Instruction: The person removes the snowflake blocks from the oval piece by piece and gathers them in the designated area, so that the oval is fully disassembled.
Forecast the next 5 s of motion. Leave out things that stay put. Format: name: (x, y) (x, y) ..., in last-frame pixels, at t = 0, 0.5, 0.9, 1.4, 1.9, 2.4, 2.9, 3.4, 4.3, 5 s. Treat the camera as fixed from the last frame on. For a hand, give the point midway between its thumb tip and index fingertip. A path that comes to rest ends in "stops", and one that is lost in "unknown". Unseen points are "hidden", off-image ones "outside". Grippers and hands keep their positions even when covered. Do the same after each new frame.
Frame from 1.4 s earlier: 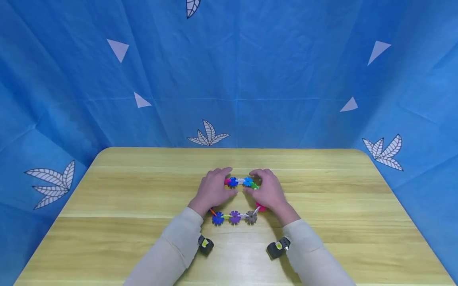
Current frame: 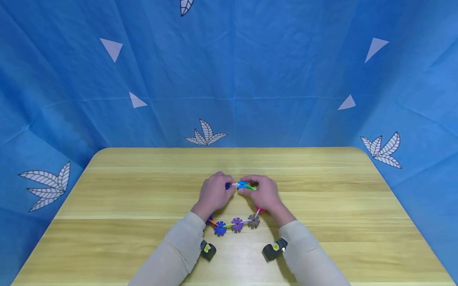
chain of multicolored snowflake blocks: (237, 225) (234, 225) (234, 226) (237, 229) (238, 234) stops
light blue snowflake block: (242, 185) (245, 183) (244, 184) (243, 186) (242, 185) (241, 185) (241, 186) (241, 186) (239, 184) (214, 173)
left hand: (238, 186) (231, 187) (232, 187) (231, 187) (234, 190) (242, 187) (244, 188) (245, 186) (241, 184) (219, 174)

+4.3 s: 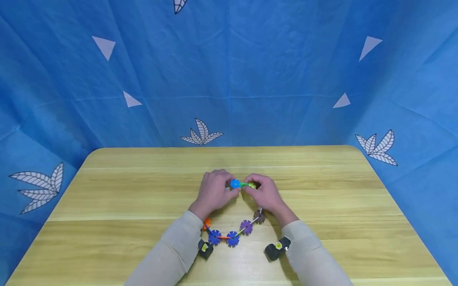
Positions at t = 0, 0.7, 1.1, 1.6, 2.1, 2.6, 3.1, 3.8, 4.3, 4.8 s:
light blue snowflake block: (235, 184) (210, 172) (204, 176) (203, 180) stops
left hand: (237, 183) (216, 173) (210, 176) (208, 179) (208, 179) (208, 179) (220, 178) (239, 185) stops

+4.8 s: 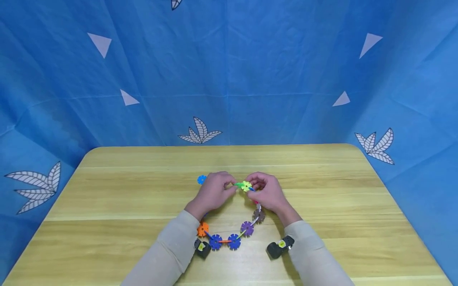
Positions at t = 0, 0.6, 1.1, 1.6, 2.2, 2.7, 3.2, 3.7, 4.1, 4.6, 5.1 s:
chain of multicolored snowflake blocks: (234, 241) (229, 239) (236, 240) (237, 237) (235, 238) (236, 238) (235, 238) (235, 239) (235, 239) (236, 237) (245, 241)
green snowflake block: (238, 184) (237, 184) (237, 183) (231, 174) (213, 172) (203, 172) (192, 176) (188, 180) (190, 182) (188, 179) (187, 178)
left hand: (239, 186) (238, 185) (238, 185) (230, 176) (213, 173) (202, 175) (192, 180) (189, 181) (190, 178) stops

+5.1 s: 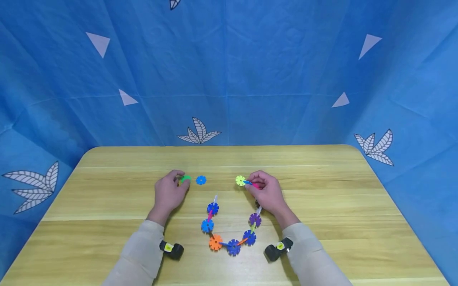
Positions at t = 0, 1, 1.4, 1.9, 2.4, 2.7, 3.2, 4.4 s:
chain of multicolored snowflake blocks: (243, 241) (249, 242) (250, 242) (252, 244) (252, 244) (252, 245) (254, 246) (257, 247)
lime yellow snowflake block: (240, 180) (242, 181) (240, 182) (239, 184) (238, 185) (237, 185) (237, 186) (207, 179)
left hand: (190, 176) (224, 188) (232, 188) (243, 184) (243, 184) (242, 185) (242, 187) (215, 180)

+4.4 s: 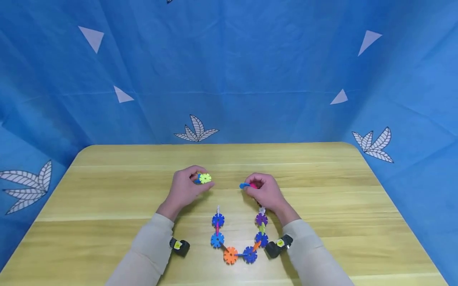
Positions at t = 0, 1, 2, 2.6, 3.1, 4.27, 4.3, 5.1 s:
lime yellow snowflake block: (205, 178) (170, 178) stops
blue snowflake block: (244, 185) (245, 185) (240, 184) (237, 184) stops
left hand: (213, 179) (179, 178) (175, 177) (171, 169) (191, 167) (237, 187) stops

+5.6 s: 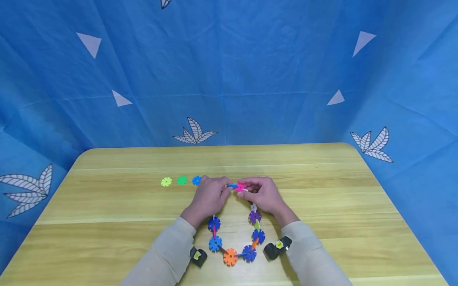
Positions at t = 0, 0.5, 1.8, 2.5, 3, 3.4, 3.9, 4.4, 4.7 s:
chain of multicolored snowflake blocks: (254, 244) (253, 243) (252, 243) (252, 243) (260, 238) (261, 236) (264, 234) stops
blue snowflake block: (233, 186) (205, 172) (209, 180) (210, 181) (211, 181) (211, 181) hidden hidden hidden
left hand: (234, 186) (209, 175) (213, 181) (213, 179) (216, 176) (224, 177) (237, 186) (241, 186) (241, 187)

